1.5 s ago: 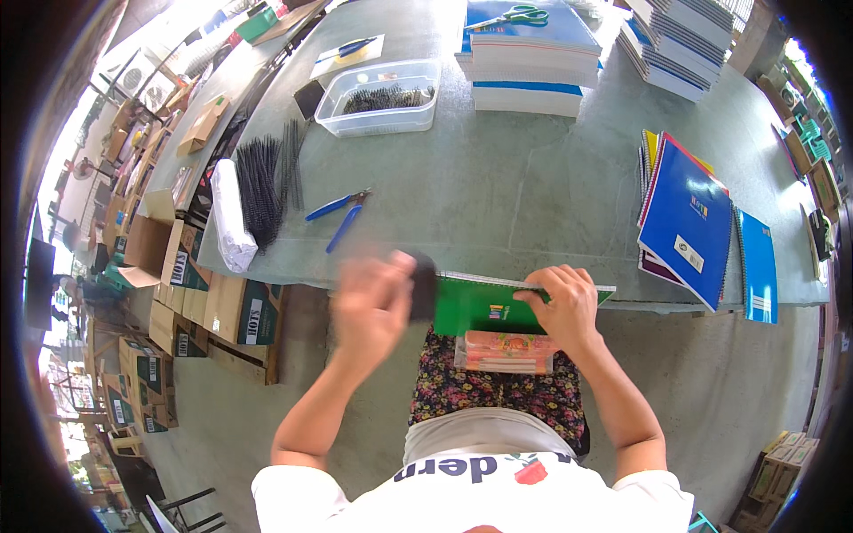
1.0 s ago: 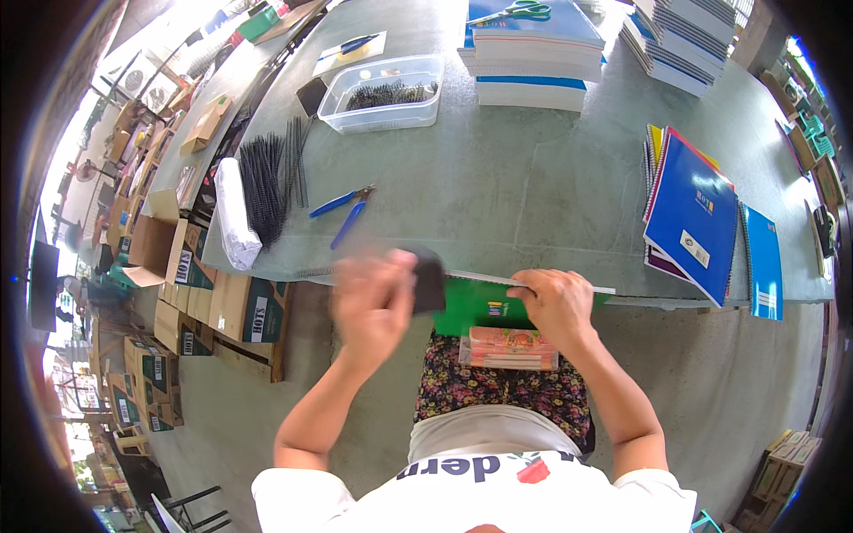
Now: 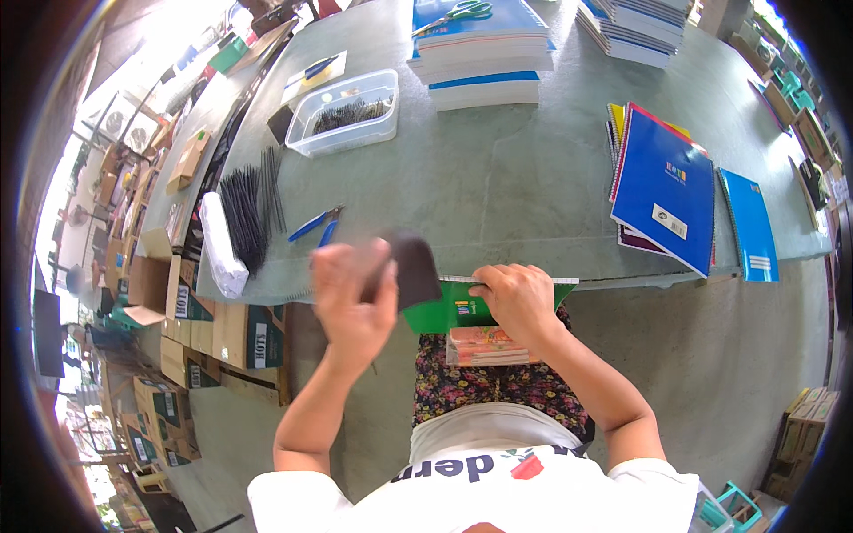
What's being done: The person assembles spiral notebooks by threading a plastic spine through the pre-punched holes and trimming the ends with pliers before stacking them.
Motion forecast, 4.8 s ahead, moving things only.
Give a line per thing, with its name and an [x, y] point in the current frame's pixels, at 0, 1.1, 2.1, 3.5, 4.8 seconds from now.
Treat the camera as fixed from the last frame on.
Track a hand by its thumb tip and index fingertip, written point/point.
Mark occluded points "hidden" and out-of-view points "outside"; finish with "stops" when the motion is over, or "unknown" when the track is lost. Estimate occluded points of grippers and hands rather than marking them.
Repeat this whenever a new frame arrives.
green spiral notebook: [477, 302] [482, 295] [472, 307] [451, 291] [479, 299]
black rubber pad: [408, 270] [473, 323] [517, 275] [461, 211] [461, 211]
blue-handled pliers: [320, 224] [320, 224] [320, 224] [320, 224] [361, 330]
left hand: [382, 267]/[379, 251] [470, 305]/[485, 289] [506, 247]/[519, 225] [547, 286]/[545, 261] [385, 299]/[404, 316]
right hand: [474, 292]/[479, 283] [534, 289]/[529, 276] [548, 270]/[523, 273] [545, 294]/[543, 282] [401, 279]/[406, 267]

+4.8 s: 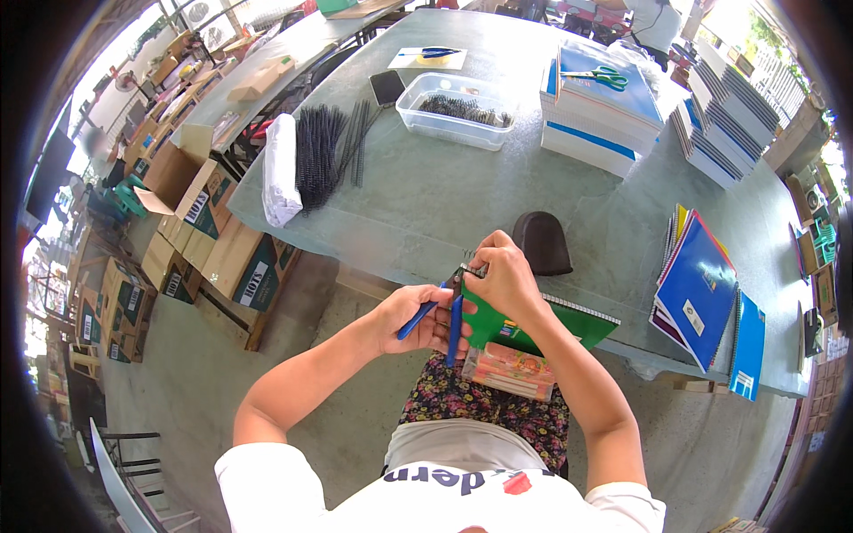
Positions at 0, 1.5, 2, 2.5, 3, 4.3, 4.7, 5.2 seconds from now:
green spiral notebook: [536, 324] [749, 287] [703, 277] stops
blue-handled pliers: [443, 310] [399, 214] stops
orange plastic cases: [512, 370] [584, 299] [505, 163] [508, 164] [498, 173] stops
left hand: [454, 291]/[464, 313] [563, 318]/[564, 288] [506, 169]/[499, 142] [541, 209]/[552, 185] [381, 248]/[380, 231] [404, 311]/[403, 293] [322, 334]/[320, 327] [373, 373]/[373, 373]
right hand: [467, 279]/[474, 270] [744, 234]/[740, 227] [661, 519]/[637, 522] outside [645, 336]/[623, 337] [607, 299]/[608, 307] [618, 282]/[616, 295] [390, 243]/[393, 224]

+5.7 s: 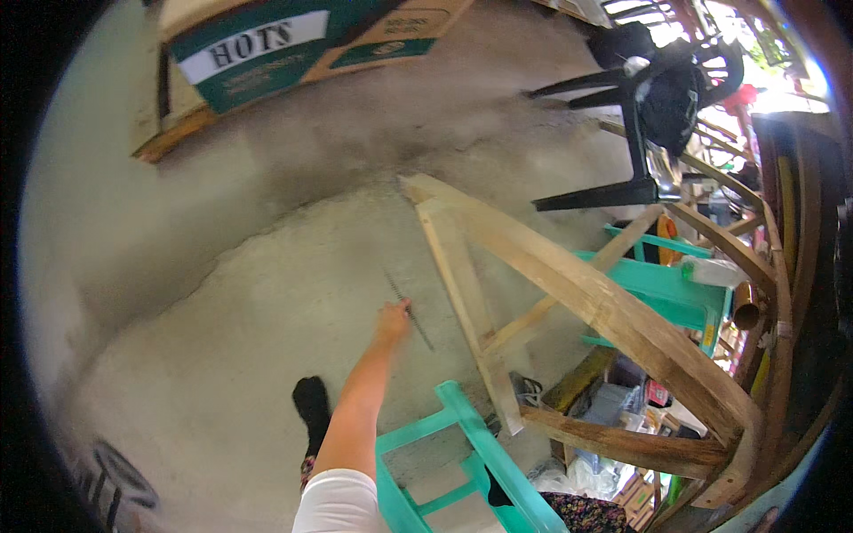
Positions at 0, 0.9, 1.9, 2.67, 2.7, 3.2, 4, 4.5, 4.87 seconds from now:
black spiral coil: [409, 310] hidden hidden [683, 514] stops

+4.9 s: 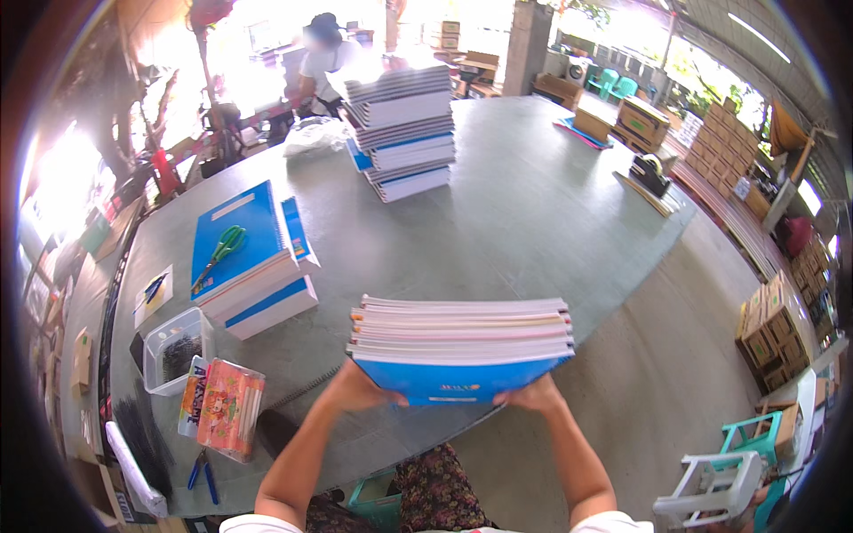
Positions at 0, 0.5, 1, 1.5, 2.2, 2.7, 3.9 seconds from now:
green spiral notebook: [341, 117] [294, 54] hidden hidden hidden hidden hidden
light blue spiral notebook: [458, 378] [403, 51] [396, 40] [408, 44] hidden hidden hidden
stack of multicolored spiral notebooks: [460, 329] [398, 68] [398, 56] [407, 64] [392, 63] stops
green-handled scissors: [221, 252] [221, 252] [221, 252] [221, 252] [217, 253] [151, 253] [213, 252]
stack of unbound notebooks: [241, 249] [241, 249] [241, 249] [241, 249] [241, 249] [228, 251] [219, 253]
left hand: [405, 404]/[387, 338] [362, 159]/[352, 137] [375, 44]/[369, 42] [369, 44]/[366, 61] [212, 274]/[206, 272] [162, 277]/[166, 280] [231, 274]/[229, 269]
right hand: [489, 400]/[511, 340] [502, 113]/[497, 103] [479, 249]/[477, 250] [480, 247]/[482, 246] [351, 285]/[347, 289] [244, 255]/[254, 268] [276, 234]/[279, 246]

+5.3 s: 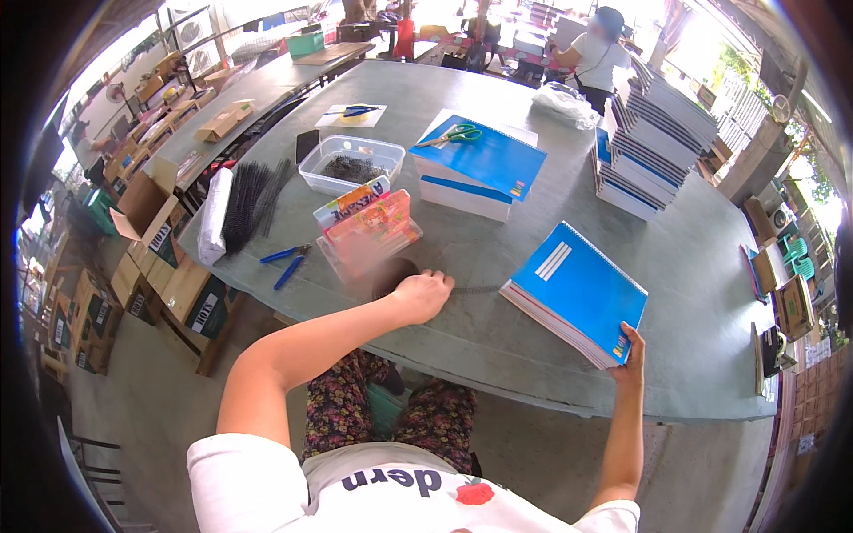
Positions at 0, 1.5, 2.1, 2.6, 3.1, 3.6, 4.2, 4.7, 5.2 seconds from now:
black rubber pad: [393, 277] [315, 217] [308, 220] stops
orange plastic cases: [367, 229] [370, 227] [365, 307] [388, 395] [403, 391] stops
black spiral coil: [475, 289] hidden [302, 293] [334, 280] [363, 267] [348, 272] [350, 285] hidden hidden
stack of unbound notebooks: [578, 293] [488, 260] stops
unbound notebooks with green and blue covers: hidden hidden hidden hidden [490, 254] [496, 257] [500, 219] [436, 320] [432, 296]
left hand: [436, 302]/[437, 290] [318, 226]/[318, 221] [320, 235]/[331, 240] [338, 272]/[351, 268] [355, 285]/[354, 276] [350, 294]/[350, 282] [415, 327]/[421, 309] [385, 314]/[387, 288] [384, 316]/[385, 286]
right hand: [621, 323]/[608, 318] [385, 251]/[375, 230] [373, 305]/[384, 298] [373, 397]/[385, 389] [365, 390]/[376, 375] [422, 308]/[415, 277] [485, 221]/[508, 177] [478, 335]/[494, 319] [468, 328]/[479, 317]

